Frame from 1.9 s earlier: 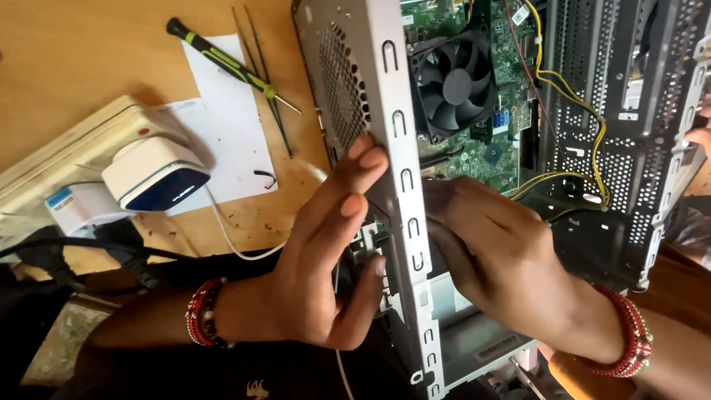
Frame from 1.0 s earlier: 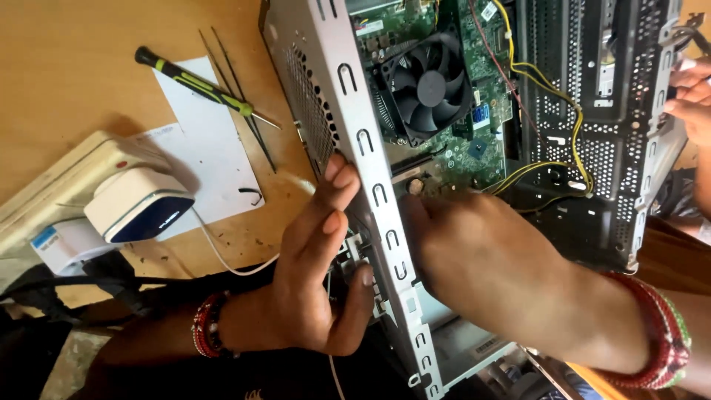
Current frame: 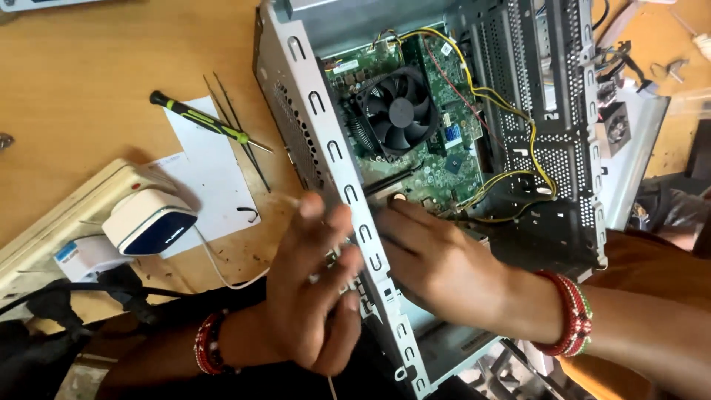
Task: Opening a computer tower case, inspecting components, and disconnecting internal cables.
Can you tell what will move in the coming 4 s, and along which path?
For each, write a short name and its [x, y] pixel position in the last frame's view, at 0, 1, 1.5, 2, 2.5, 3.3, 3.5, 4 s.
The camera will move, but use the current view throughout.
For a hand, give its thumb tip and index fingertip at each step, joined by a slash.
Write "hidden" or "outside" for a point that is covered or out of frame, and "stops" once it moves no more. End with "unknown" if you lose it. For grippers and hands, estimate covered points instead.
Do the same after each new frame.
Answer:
open computer tower case: [439, 183] [432, 172] [436, 173] [439, 182] [440, 183] [441, 184] [426, 178] [420, 179]
left hand: [342, 290]/[351, 247] [399, 368]/[410, 321] [390, 369]/[405, 313] [397, 374]/[407, 321] [395, 375]/[408, 318] [385, 358]/[393, 328] [376, 363]/[385, 374] [359, 381]/[391, 365]
right hand: [399, 272]/[387, 248] [396, 266]/[389, 265] [398, 261]/[368, 212] [395, 270]/[390, 237] [401, 262]/[400, 242] [393, 264]/[382, 245] [400, 247]/[390, 223] [394, 253]/[365, 226]

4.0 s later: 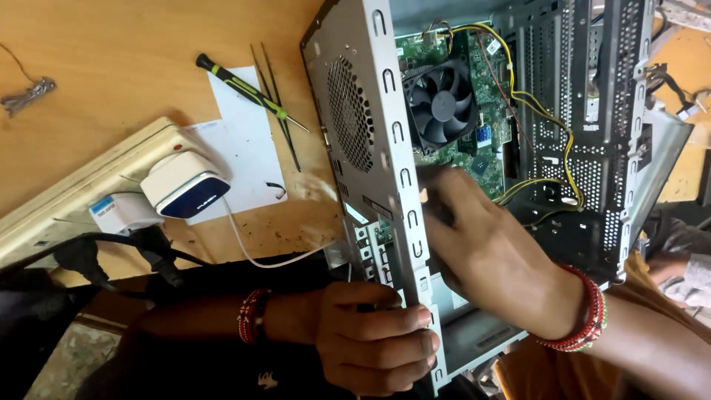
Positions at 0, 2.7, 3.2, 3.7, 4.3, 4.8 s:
open computer tower case: [478, 178] hidden hidden [504, 187] [508, 188] [500, 184]
clear-handled tester screwdriver: hidden outside outside outside [624, 225] [533, 138]
right hand: [437, 248]/[414, 218] [678, 61]/[676, 66] outside outside [582, 193]/[595, 171] [510, 140]/[525, 107]

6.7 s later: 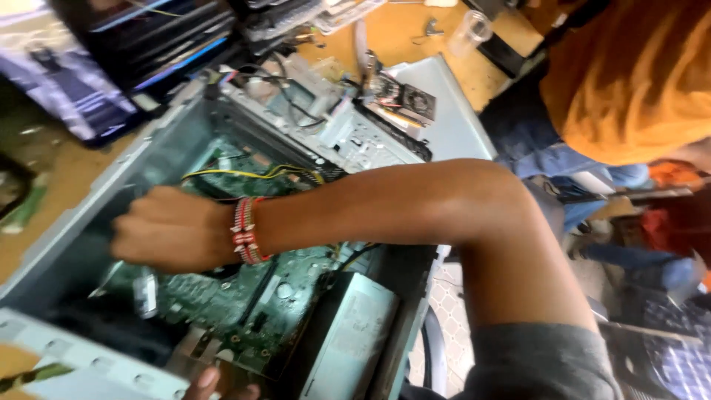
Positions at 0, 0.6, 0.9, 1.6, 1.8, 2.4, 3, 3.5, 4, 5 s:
open computer tower case: hidden [235, 284] [230, 283] [244, 275] [246, 278] [229, 282] [225, 286] [206, 300] [161, 320] [234, 279]
clear-handled tester screwdriver: [144, 278] [144, 284] [141, 283] [135, 279] [143, 278] [137, 287] [161, 253] [220, 279] outside outside
yellow and black power cable: [272, 170] [272, 170] [272, 170] [272, 170] [272, 170] [272, 170] [272, 170] [272, 170] [272, 170] [252, 178]
right hand: [140, 256]/[140, 247] [159, 264]/[142, 254] [152, 264]/[126, 253] [151, 266]/[131, 264] [163, 261]/[157, 260] [141, 262]/[123, 266] [162, 242]/[124, 246] [156, 270]/[153, 256] [138, 242]/[135, 263] [206, 197]/[199, 197]

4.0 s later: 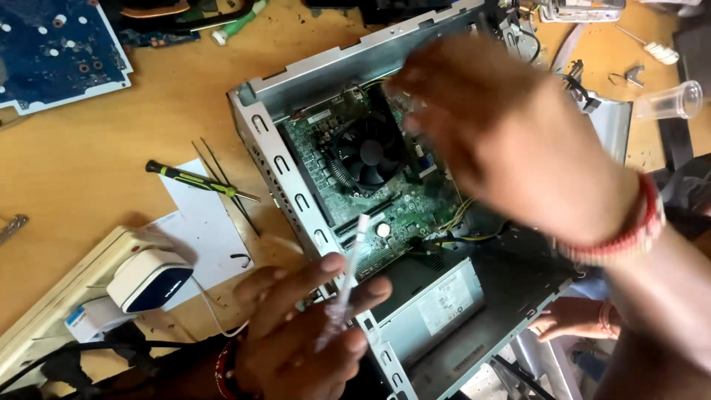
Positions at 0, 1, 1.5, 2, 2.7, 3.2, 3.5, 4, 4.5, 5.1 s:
open computer tower case: [405, 200] [406, 193] [408, 193] [408, 195] [416, 193] [402, 195] [401, 196] [370, 199] [396, 196] [396, 198]
clear-handled tester screwdriver: [342, 294] [298, 311] [300, 312] [305, 309] [324, 306] [311, 310] [308, 310] [307, 310] [306, 311] [317, 311]
yellow and black power cable: [380, 78] [366, 84] [369, 82] [366, 87] [388, 86] [373, 91] [374, 95] [342, 105] [366, 91] [364, 88]
left hand: [342, 354]/[349, 320] [359, 348]/[352, 336] [370, 333]/[369, 325] [367, 324]/[370, 327] [392, 330]/[390, 320] [382, 319]/[389, 319] [378, 325]/[386, 317] [376, 325]/[378, 320] [377, 317]/[371, 320] [377, 323]/[379, 331]
right hand: [423, 114]/[406, 132] [400, 98]/[391, 93] [394, 107]/[396, 95] [388, 92]/[369, 83] [386, 105]/[366, 83] [386, 101]/[364, 89] [390, 98]/[366, 87] [359, 97]/[342, 81] [388, 110]/[368, 88] [369, 94]/[357, 85]

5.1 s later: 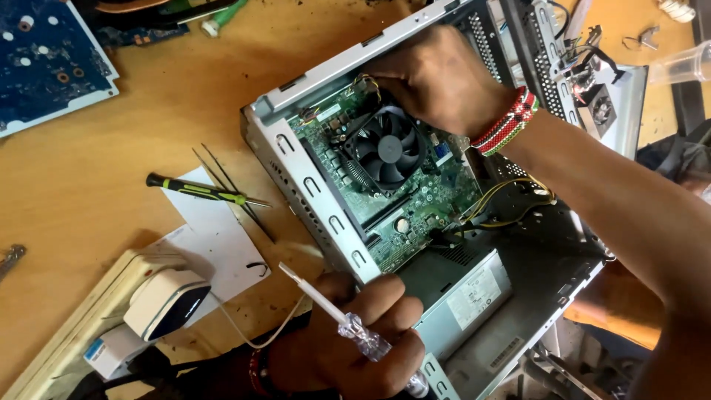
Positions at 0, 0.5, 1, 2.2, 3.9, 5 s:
open computer tower case: [422, 200] [421, 206] [411, 205] [407, 204] [438, 202] [442, 204]
clear-handled tester screwdriver: [350, 326] [355, 326] [356, 325] [353, 309] [338, 326] [341, 314]
yellow and black power cable: [375, 80] [372, 87] [372, 87] [440, 63] [539, 108] [438, 145]
thin red and black cable: hidden hidden hidden hidden [446, 116] [398, 96]
left hand: [411, 331]/[420, 344] [405, 327]/[417, 349] [411, 330]/[413, 346] [404, 334]/[408, 335] [409, 343]/[407, 328] [409, 346]/[415, 327]
right hand: [377, 86]/[365, 77] [379, 90]/[366, 85] [385, 95]/[367, 78] [422, 84]/[419, 67] [533, 65]/[521, 47] [415, 67]/[420, 68]

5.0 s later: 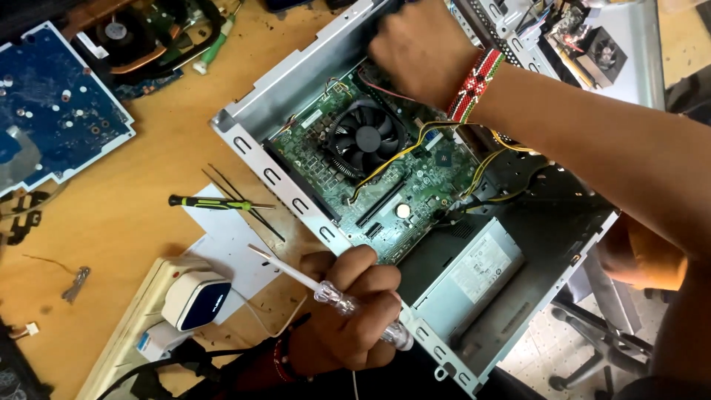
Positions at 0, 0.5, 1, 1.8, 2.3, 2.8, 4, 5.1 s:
open computer tower case: [411, 183] [409, 183] [413, 184] [414, 172] [413, 181] [408, 182] [418, 189] [381, 205]
clear-handled tester screwdriver: [325, 292] [329, 290] [336, 289] [333, 292] [327, 307] [330, 303] [341, 306] [297, 337]
yellow and black power cable: [425, 129] [425, 129] [425, 129] [425, 129] [425, 129] [425, 129] [431, 143] [429, 160]
thin red and black cable: [389, 92] [391, 105] [401, 83] [415, 66] [427, 72] [413, 110] stops
left hand: [393, 319]/[394, 300] [391, 316]/[397, 295] [394, 319]/[398, 301] [407, 326]/[396, 302] [386, 312]/[370, 309] [380, 309]/[352, 297] [386, 334]/[380, 316] [381, 345]/[375, 345]
right hand: [399, 62]/[405, 62] [392, 72]/[409, 72] [401, 57]/[409, 53] [447, 91]/[435, 79] [472, 100]/[439, 72] [474, 138]/[450, 104] [513, 174]/[471, 154] [484, 221]/[484, 219]

